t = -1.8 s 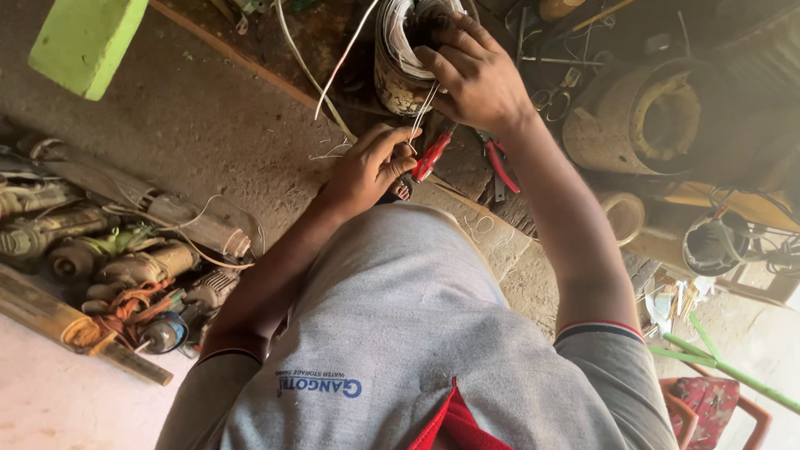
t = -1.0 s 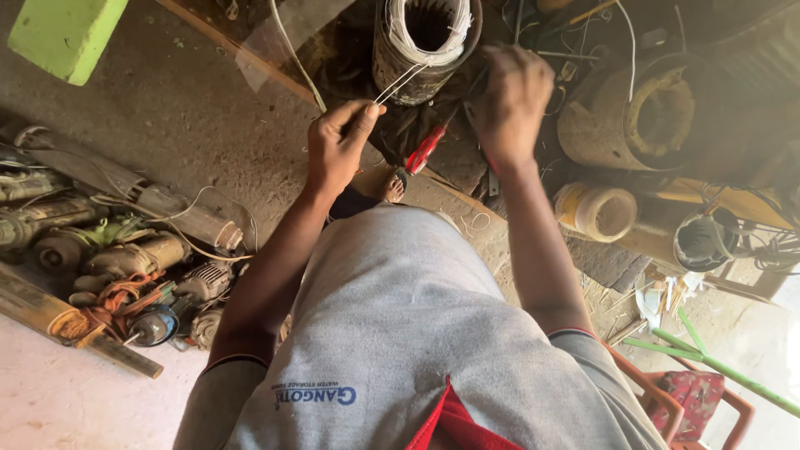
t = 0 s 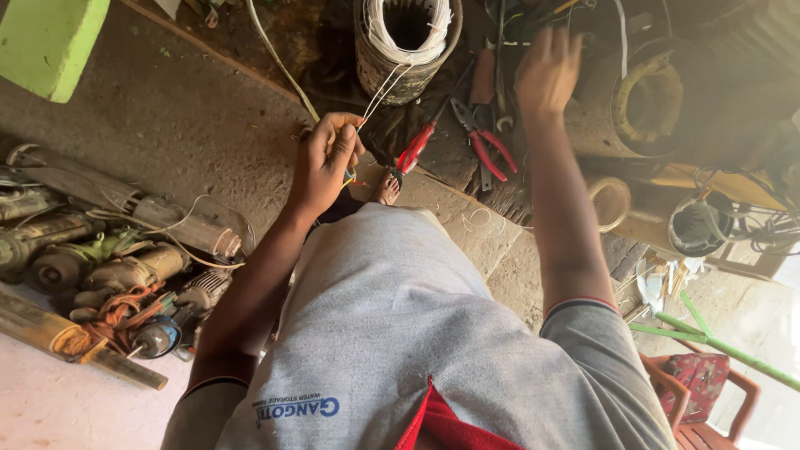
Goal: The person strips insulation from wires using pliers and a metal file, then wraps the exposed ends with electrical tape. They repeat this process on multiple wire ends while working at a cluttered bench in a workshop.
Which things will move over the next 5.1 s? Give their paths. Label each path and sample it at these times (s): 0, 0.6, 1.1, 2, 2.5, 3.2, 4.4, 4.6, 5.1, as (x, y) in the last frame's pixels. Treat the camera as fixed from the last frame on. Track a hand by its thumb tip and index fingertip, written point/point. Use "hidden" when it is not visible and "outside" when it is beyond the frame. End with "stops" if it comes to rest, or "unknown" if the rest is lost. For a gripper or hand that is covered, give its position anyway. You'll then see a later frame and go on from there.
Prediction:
white stator lead wires spliced to cable: (381, 93) (398, 90) (382, 100) (352, 130) (360, 121) (372, 122) (376, 114) (384, 103) (373, 110)
black electrical tape roll: hidden hidden (537, 46) (373, 189) (374, 198) (349, 165) (360, 152) (357, 131) (358, 152)
left hand: (351, 130)/(361, 126) (333, 142)/(331, 133) (345, 155)/(346, 150) (368, 206)/(360, 182) (363, 185)/(358, 182) (344, 163)/(344, 148) (339, 152)/(339, 142) (348, 147)/(342, 152) (337, 148)/(334, 145)
right hand: (536, 54)/(542, 40) (578, 19)/(583, 22) (567, 42)/(565, 30) (376, 205)/(384, 190) (380, 213)/(388, 197) (361, 176)/(366, 165) (378, 144)/(388, 105) (370, 144)/(373, 112) (380, 141)/(391, 126)

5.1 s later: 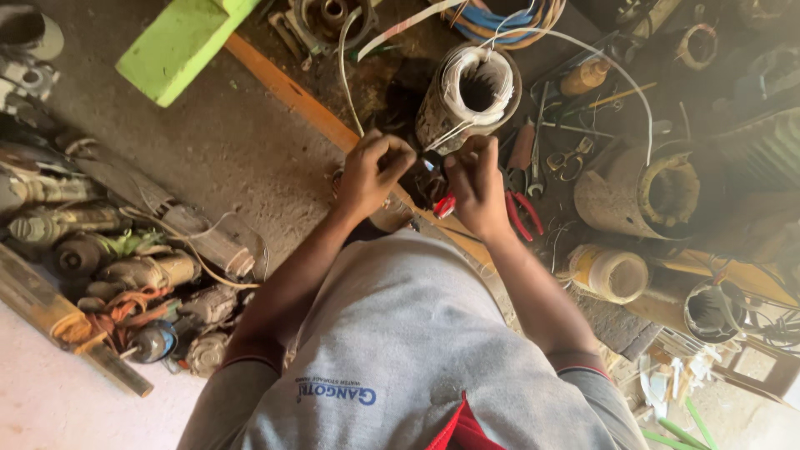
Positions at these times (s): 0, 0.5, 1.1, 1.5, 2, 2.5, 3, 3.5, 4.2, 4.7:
white stator lead wires spliced to cable: (446, 135) (445, 137) (447, 132) (440, 129) (445, 132) (449, 128) (464, 125) (467, 127) (493, 122) (493, 122)
black electrical tape roll: (431, 165) (426, 141) (429, 137) (422, 135) (430, 171) (432, 157) (478, 153) (514, 149) stops
rolled dark rubber insulation sheet: hidden hidden hidden hidden hidden hidden hidden hidden (599, 85) (576, 203)
left hand: (410, 161)/(406, 158) (420, 156)/(413, 159) (424, 143)/(422, 151) (417, 158)/(411, 155) (423, 144)/(414, 144) (419, 140)/(419, 143) (447, 144)/(443, 138) (426, 172)/(425, 157) (428, 157)/(432, 149) (519, 211)/(513, 195)
right hand: (449, 161)/(463, 149) (439, 171)/(450, 161) (436, 165)/(447, 157) (447, 137)/(450, 127) (430, 170)/(437, 147) (432, 174)/(427, 173) (486, 165)/(491, 143) (543, 94)/(552, 70) (604, 125)/(631, 103) (634, 233)/(659, 181)

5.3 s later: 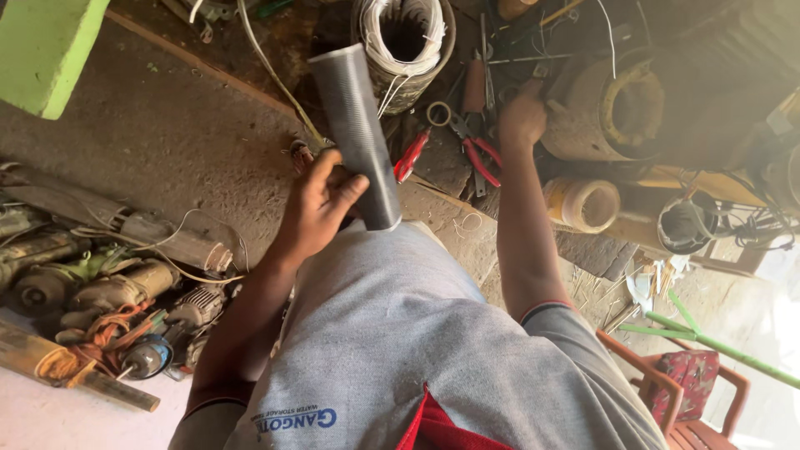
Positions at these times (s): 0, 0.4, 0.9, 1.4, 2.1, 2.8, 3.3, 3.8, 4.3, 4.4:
rolled dark rubber insulation sheet: (358, 138) (419, 167) (452, 161) (465, 116) (448, 120) (466, 116) (518, 98) (520, 102) (531, 117) (530, 119)
brass-handled scissors: (538, 75) (538, 75) (538, 75) (538, 75) (531, 99) (517, 152) (476, 209) (475, 193) stops
left hand: (363, 180)/(362, 169) (398, 199)/(397, 186) (440, 175)/(440, 161) (461, 120)/(460, 96) (437, 160)/(421, 131) (462, 135)/(460, 127) (501, 122)/(505, 97) (501, 126)/(504, 97) (507, 138)/(513, 99) (505, 142)/(510, 103)
right hand: (515, 96)/(539, 81) (494, 47)/(496, 43) (499, 29)/(505, 17) (525, 114)/(520, 107) (513, 113)/(517, 109) (506, 177)/(497, 181) (479, 253)/(466, 252) (467, 234)/(464, 232) (473, 228)/(464, 228) (469, 225)/(464, 225)

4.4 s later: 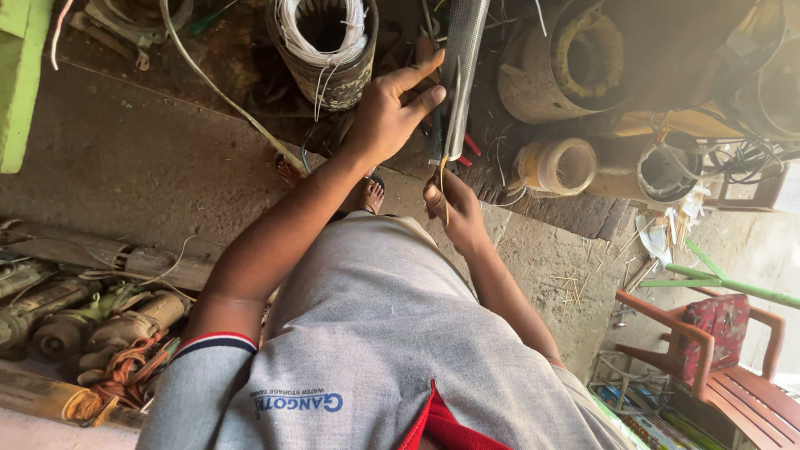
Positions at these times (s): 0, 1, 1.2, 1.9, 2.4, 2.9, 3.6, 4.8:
rolled dark rubber insulation sheet: (460, 69) (454, 65) (461, 75) (478, 80) (488, 66) stops
brass-handled scissors: (444, 160) (441, 156) (444, 149) (463, 130) (487, 126) (449, 139) (442, 140) (445, 109)
narrow black rubber tape strip: hidden hidden hidden hidden (457, 55) (434, 82) (410, 96) (330, 159)
left hand: (444, 98)/(442, 58) (433, 69)/(430, 37) (450, 69)/(452, 26) (454, 91)/(459, 54) (440, 30)/(441, 29) (418, 78)/(429, 79) (407, 99)/(405, 97) (323, 161)/(329, 163)
right hand: (429, 190)/(428, 193) (423, 191)/(429, 198) (429, 184)/(429, 190) (450, 156)/(442, 160) (466, 146)/(460, 158) (438, 167)/(430, 172) (430, 165)/(429, 178) (329, 165)/(327, 147)

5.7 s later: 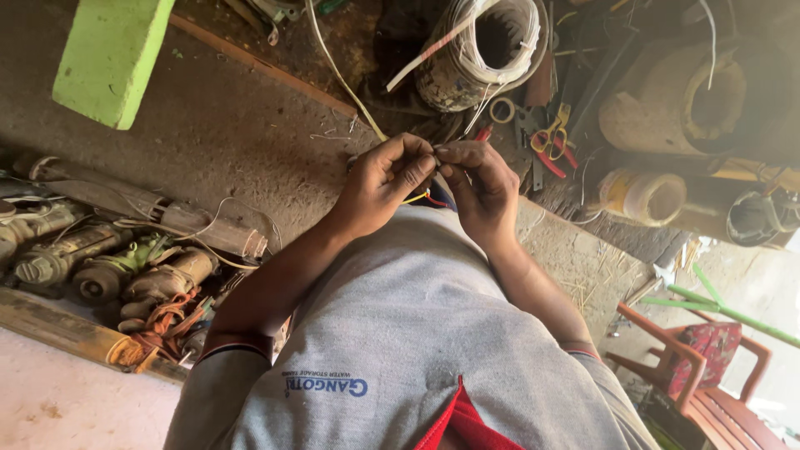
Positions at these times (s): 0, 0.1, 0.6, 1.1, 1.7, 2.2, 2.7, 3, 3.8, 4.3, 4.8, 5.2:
white stator lead wires spliced to cable: (480, 108) (480, 108) (480, 108) (480, 108) (480, 108) (480, 108) (480, 108) (480, 108) (469, 93) (467, 98) (453, 106) (457, 108)
narrow black rubber tape strip: (435, 155) (433, 151) (425, 150) (420, 145) (465, 155) (491, 163) (490, 152) (464, 154) (490, 175) (454, 154) (424, 159) (427, 158)
left hand: (429, 161)/(433, 159) (426, 161)/(432, 158) (416, 158)/(423, 157) (418, 157)/(413, 147) (419, 157)/(412, 156) (491, 178)/(486, 154) (493, 166)/(484, 157) (447, 145)/(449, 147) (438, 128)/(452, 99) (417, 152)/(410, 141) (415, 150)/(410, 132) (417, 150)/(416, 141)
right hand: (442, 163)/(444, 154) (441, 163)/(442, 154) (431, 161)/(432, 153) (422, 164)/(426, 147) (496, 158)/(492, 156) (501, 170)/(493, 166) (494, 168)/(489, 165) (503, 169)/(497, 168) (492, 164)/(498, 154) (460, 163)/(464, 141) (425, 149)/(424, 150) (429, 152)/(429, 150)

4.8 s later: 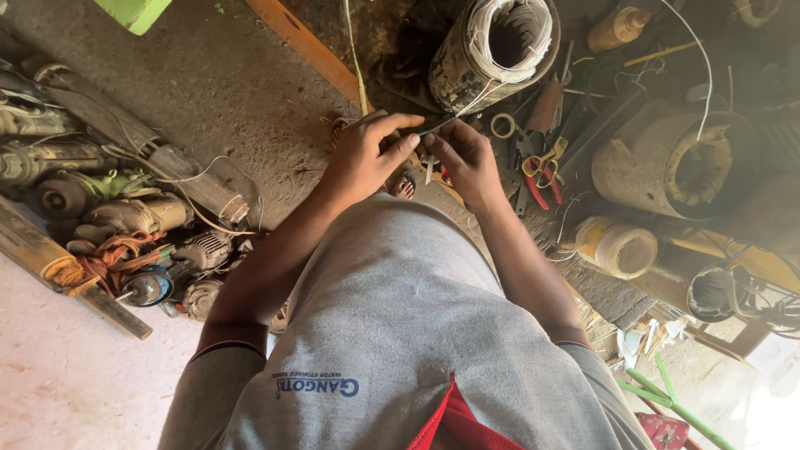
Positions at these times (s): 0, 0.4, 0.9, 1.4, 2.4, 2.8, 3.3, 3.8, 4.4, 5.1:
white stator lead wires spliced to cable: (470, 104) (473, 107) (485, 98) (485, 97) (486, 93) (482, 98) (476, 104) (478, 97) stops
narrow black rubber tape strip: (426, 150) (429, 149) (430, 152) (426, 103) (439, 121) (433, 125) (429, 140) stops
left hand: (420, 137)/(420, 117) (421, 137)/(424, 128) (420, 142)/(418, 133) (427, 137)/(431, 119) (422, 137)/(424, 130) (421, 140)/(423, 131) (418, 136)/(419, 127) (413, 137)/(416, 130) (415, 138)/(416, 133) (417, 139)/(418, 136)
right hand: (429, 139)/(428, 141) (433, 144)/(434, 143) (442, 137)/(439, 131) (439, 105)/(440, 97) (477, 147)/(458, 117) (439, 123)/(458, 111) (437, 200)/(438, 181) (435, 153)/(437, 127) (444, 149)/(434, 137) (443, 150)/(437, 139)

